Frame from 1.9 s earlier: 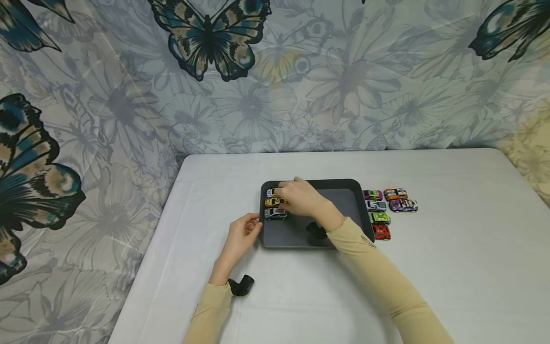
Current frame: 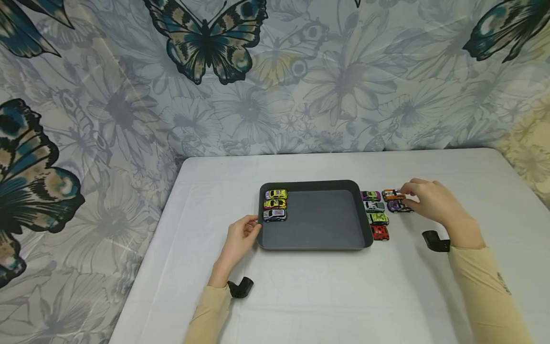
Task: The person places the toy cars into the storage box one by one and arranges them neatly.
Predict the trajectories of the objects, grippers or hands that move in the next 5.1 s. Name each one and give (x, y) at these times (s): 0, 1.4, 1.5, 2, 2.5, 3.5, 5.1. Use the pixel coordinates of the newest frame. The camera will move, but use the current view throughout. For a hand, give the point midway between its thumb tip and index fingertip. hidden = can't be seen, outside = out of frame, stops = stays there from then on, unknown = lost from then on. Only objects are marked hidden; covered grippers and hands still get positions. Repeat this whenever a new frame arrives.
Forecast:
purple and white toy car: (400, 206) (401, 206) (401, 206) (402, 203) (392, 194) (328, 203) (278, 224)
right hand: (411, 199) (415, 206) (415, 206) (416, 205) (407, 197) (341, 204) (292, 226)

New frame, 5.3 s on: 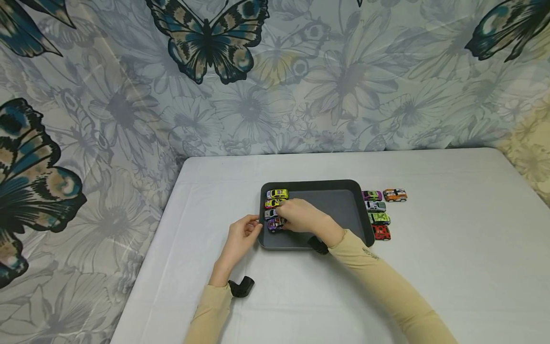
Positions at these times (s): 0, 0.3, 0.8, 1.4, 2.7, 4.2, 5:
right hand: (291, 226) (288, 226) (285, 227) (285, 226) (311, 208) (408, 193) (406, 194)

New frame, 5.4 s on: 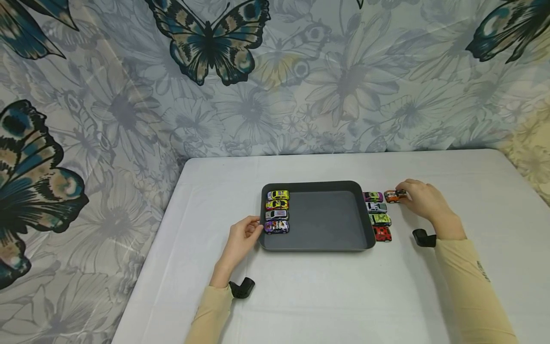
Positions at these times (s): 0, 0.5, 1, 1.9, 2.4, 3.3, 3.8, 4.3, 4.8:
orange and white toy car: (396, 196) (399, 196) (399, 190) (370, 187) (342, 198) (300, 220) (287, 233) (280, 240) (277, 241)
right hand: (407, 196) (411, 196) (411, 192) (381, 190) (353, 200) (311, 221) (297, 233) (290, 240) (288, 241)

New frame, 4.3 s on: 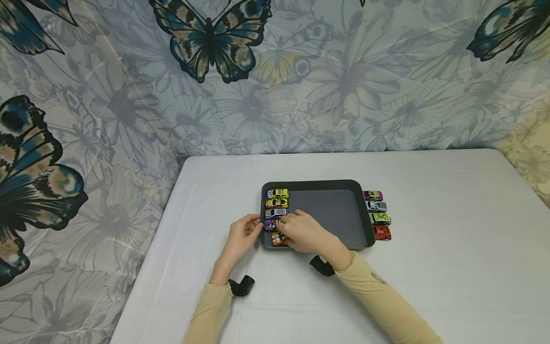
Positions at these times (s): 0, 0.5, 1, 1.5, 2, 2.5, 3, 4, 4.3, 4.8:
right hand: (291, 238) (289, 239) (285, 239) (284, 240) (284, 237) (298, 226) (321, 217) (374, 218) (384, 224) (390, 233)

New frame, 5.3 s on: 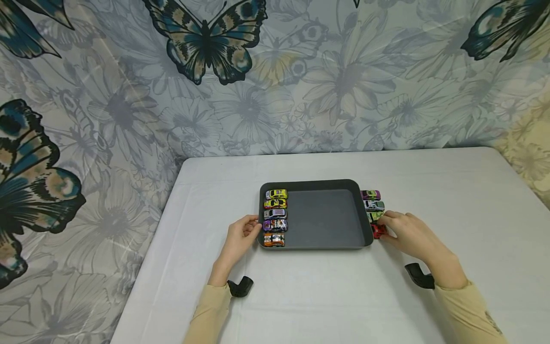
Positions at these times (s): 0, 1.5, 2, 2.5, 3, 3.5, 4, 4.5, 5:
red toy car: (380, 231) (383, 223) (376, 212) (355, 205) (340, 200) (328, 196) (316, 195) (307, 193) (301, 194)
right hand: (389, 233) (395, 226) (387, 215) (367, 208) (352, 202) (339, 198) (327, 197) (318, 196) (312, 195)

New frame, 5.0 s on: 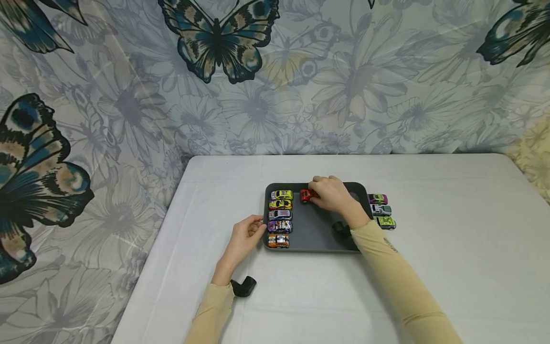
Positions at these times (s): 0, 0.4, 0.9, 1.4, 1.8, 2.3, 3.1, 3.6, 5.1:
right hand: (319, 197) (317, 196) (317, 197) (316, 196) (316, 197) (317, 196) (335, 195) (356, 200) (393, 221)

